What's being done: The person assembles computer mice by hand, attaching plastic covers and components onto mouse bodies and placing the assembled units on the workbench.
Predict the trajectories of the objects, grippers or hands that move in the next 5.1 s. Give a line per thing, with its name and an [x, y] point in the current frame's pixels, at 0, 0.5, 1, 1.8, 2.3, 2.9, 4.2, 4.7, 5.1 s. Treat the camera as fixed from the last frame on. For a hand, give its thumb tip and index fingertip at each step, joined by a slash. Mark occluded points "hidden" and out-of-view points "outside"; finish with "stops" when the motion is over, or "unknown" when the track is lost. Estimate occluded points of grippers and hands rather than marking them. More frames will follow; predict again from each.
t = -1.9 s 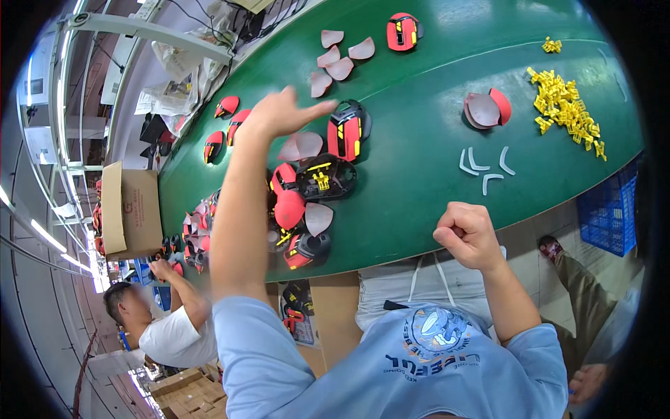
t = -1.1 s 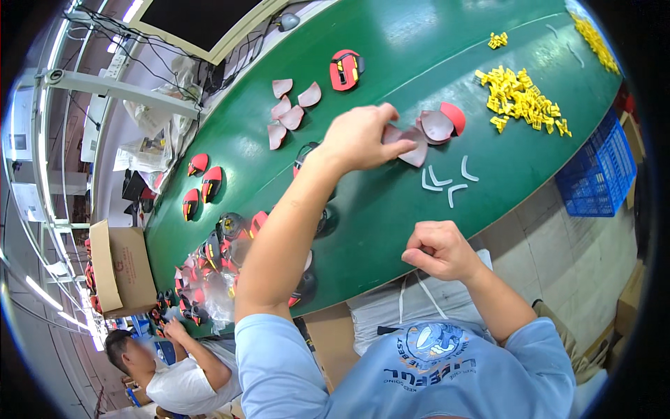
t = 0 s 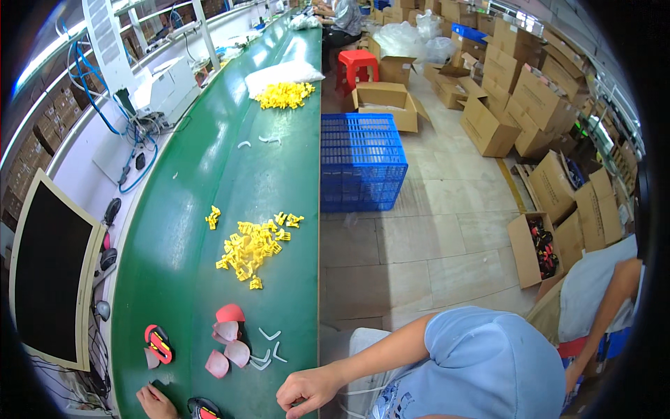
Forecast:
red and black mouse body: outside outside outside outside outside outside [292, 404] [291, 400] [292, 397]
red plastic mouse cover: [152, 358] [152, 358] [152, 358] [150, 376] [149, 384] [285, 379] [291, 378] [287, 384] [287, 384]
bunch of red plastic covers: [160, 388] [209, 317] [221, 340] [209, 357] stops
left hand: [148, 384]/[148, 386] [227, 318]/[220, 316] [228, 345]/[204, 337] [152, 362]/[148, 362] [151, 377]/[153, 381] outside [301, 415]/[266, 414] [305, 411]/[266, 407] [305, 411]/[267, 408]
right hand: [290, 418]/[298, 407] outside/[304, 408] outside/[304, 413] outside/[308, 415] [313, 418]/[314, 408] [287, 365]/[265, 358] [279, 372]/[267, 376] [296, 403]/[268, 396] [301, 400]/[253, 396]

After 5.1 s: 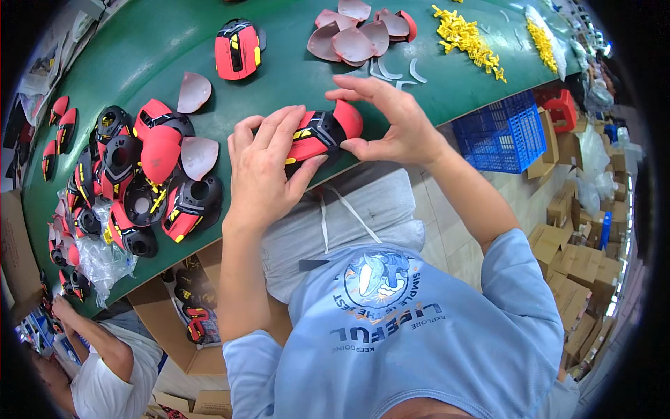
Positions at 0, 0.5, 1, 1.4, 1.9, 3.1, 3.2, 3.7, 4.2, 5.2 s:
red and black mouse body: [312, 136] [310, 137] [311, 135] [309, 139] [284, 151] [108, 84] stops
red and black mouse body: [240, 49] [240, 49] [240, 49] [240, 49] [240, 49] [302, 119] [298, 121] [311, 132] stops
red plastic mouse cover: [349, 118] [335, 132] [318, 127] [314, 133] hidden [115, 70] stops
red plastic mouse cover: [408, 25] [408, 25] [408, 25] [408, 25] [408, 25] [405, 24] [393, 24] [369, 82] [332, 106] [336, 119]
left hand: [315, 158]/[301, 108] [318, 158]/[300, 109] [329, 149]/[311, 102] [332, 155]/[313, 101] [324, 155]/[309, 116] [289, 142]/[276, 96] [287, 143]/[273, 98] [302, 155]/[295, 97] [313, 152]/[304, 97] [311, 154]/[307, 97]
right hand: [344, 144]/[331, 78] [344, 155]/[324, 115] [343, 149]/[327, 117] [342, 147]/[325, 114] [303, 88]/[307, 108] [406, 41]/[408, 23] [392, 37]/[393, 10] [379, 107]/[366, 61] [345, 125]/[334, 104] [344, 144]/[328, 102]

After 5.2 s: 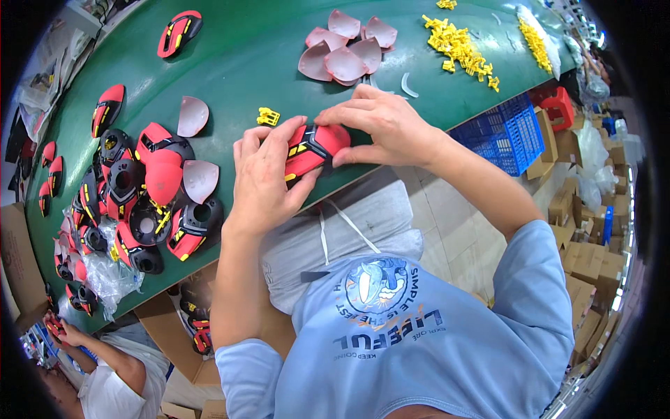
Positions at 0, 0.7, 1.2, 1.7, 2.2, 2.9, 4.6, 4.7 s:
red and black mouse body: [309, 150] [321, 146] [277, 151] [307, 158] [310, 157] [132, 69] stops
red and black mouse body: [194, 227] [194, 227] [194, 227] [194, 227] [194, 227] [194, 227] [285, 167] [285, 169]
red plastic mouse cover: [332, 138] [339, 135] [283, 142] [317, 150] [327, 150] [139, 53] stops
left hand: [309, 171]/[303, 117] [316, 167]/[309, 113] [304, 160]/[290, 123] [328, 158]/[313, 122] [322, 175]/[302, 114] [200, 66]/[180, 57] [292, 184]/[258, 143] [291, 185]/[258, 142]
right hand: [341, 161]/[325, 120] [347, 162]/[329, 125] [314, 162]/[302, 128] [326, 79]/[311, 118] [328, 177]/[310, 128] [336, 155]/[337, 142] [357, 74]/[348, 62] [356, 72]/[348, 60]

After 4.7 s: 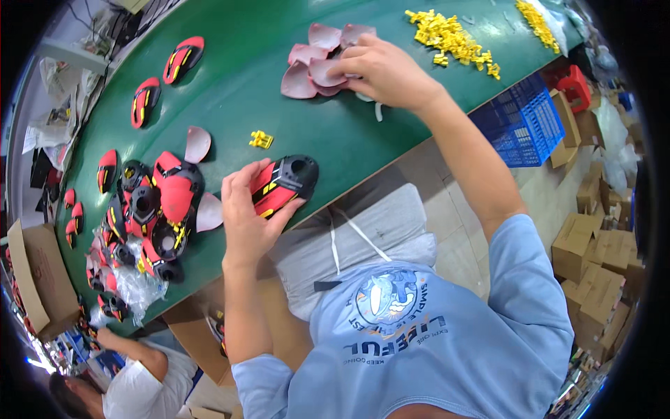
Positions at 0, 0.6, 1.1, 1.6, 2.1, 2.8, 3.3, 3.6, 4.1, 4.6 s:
red and black mouse body: [282, 185] [296, 174] [300, 171] [302, 175] [305, 173] [305, 176] [304, 176] [307, 170] [306, 179] [301, 178]
red plastic mouse cover: [327, 72] [322, 144] [321, 160] [322, 166] [330, 146] [323, 166] [322, 166] stops
left hand: [296, 198]/[259, 162] [308, 187]/[284, 147] [311, 187]/[304, 151] [313, 192]/[282, 143] [315, 193]/[284, 142] [313, 194]/[286, 144] [319, 192]/[293, 145] [327, 184]/[304, 143] [330, 191]/[301, 142] [318, 189]/[296, 144]
right hand: [346, 82]/[336, 71] [347, 116]/[331, 117] [346, 166]/[345, 142] [336, 183]/[312, 147] [337, 176]/[314, 129] [336, 188]/[315, 154] [339, 187]/[318, 155] [334, 152]/[321, 141] [335, 112]/[342, 140] [327, 185]/[313, 165]

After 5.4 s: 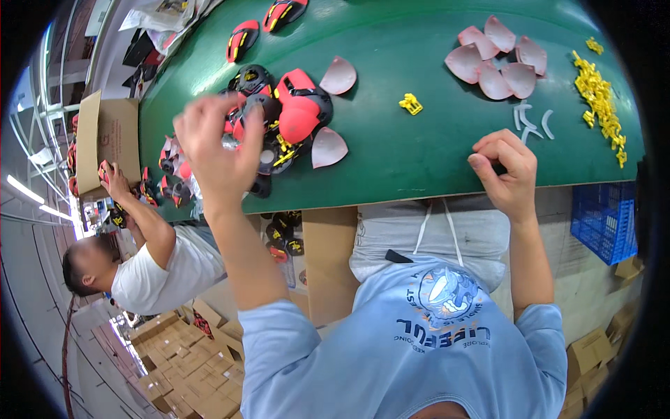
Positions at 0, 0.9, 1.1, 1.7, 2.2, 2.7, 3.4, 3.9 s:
red and black mouse with cover: [274, 154] [304, 112] [408, 148] [439, 139] [445, 72] outside stops
red and black mouse body: [258, 113] [258, 113] [258, 113] [258, 113] [258, 113] [256, 115] [255, 117] [326, 141]
left hand: [264, 110]/[244, 95] [263, 130]/[274, 128] [364, 135]/[375, 138] [418, 115]/[413, 117] [420, 43]/[418, 40] outside [270, 136]/[236, 114] [325, 167]/[301, 125]
right hand: [470, 154]/[481, 158] [463, 155]/[472, 153] [478, 138]/[487, 132] [481, 77]/[483, 63] [504, 149]/[507, 137] [492, 151]/[497, 145] [496, 144]/[498, 139] [517, 141]/[522, 133]

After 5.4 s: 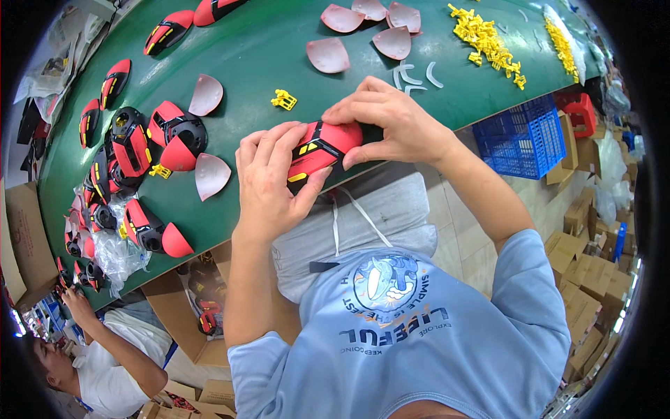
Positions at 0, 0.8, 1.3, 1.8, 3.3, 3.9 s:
red and black mouse body: [316, 150] [326, 146] [324, 145] outside hidden hidden
red and black mouse body: [143, 225] [143, 225] [143, 225] [143, 225] [229, 209] [311, 166]
red plastic mouse cover: [342, 136] [343, 137] [344, 138] outside hidden hidden
red plastic mouse cover: [328, 56] [328, 56] [328, 56] [328, 56] [308, 164] [341, 155]
left hand: [319, 168]/[304, 126] [343, 156]/[321, 112] [345, 158]/[332, 109] [354, 79]/[323, 43] [230, 231]/[194, 184] [316, 184]/[302, 134]
right hand: [350, 161]/[331, 116] [369, 123]/[352, 113] [406, 82]/[408, 118] [387, 108]/[394, 123] [331, 156]/[312, 133] [341, 172]/[327, 140]

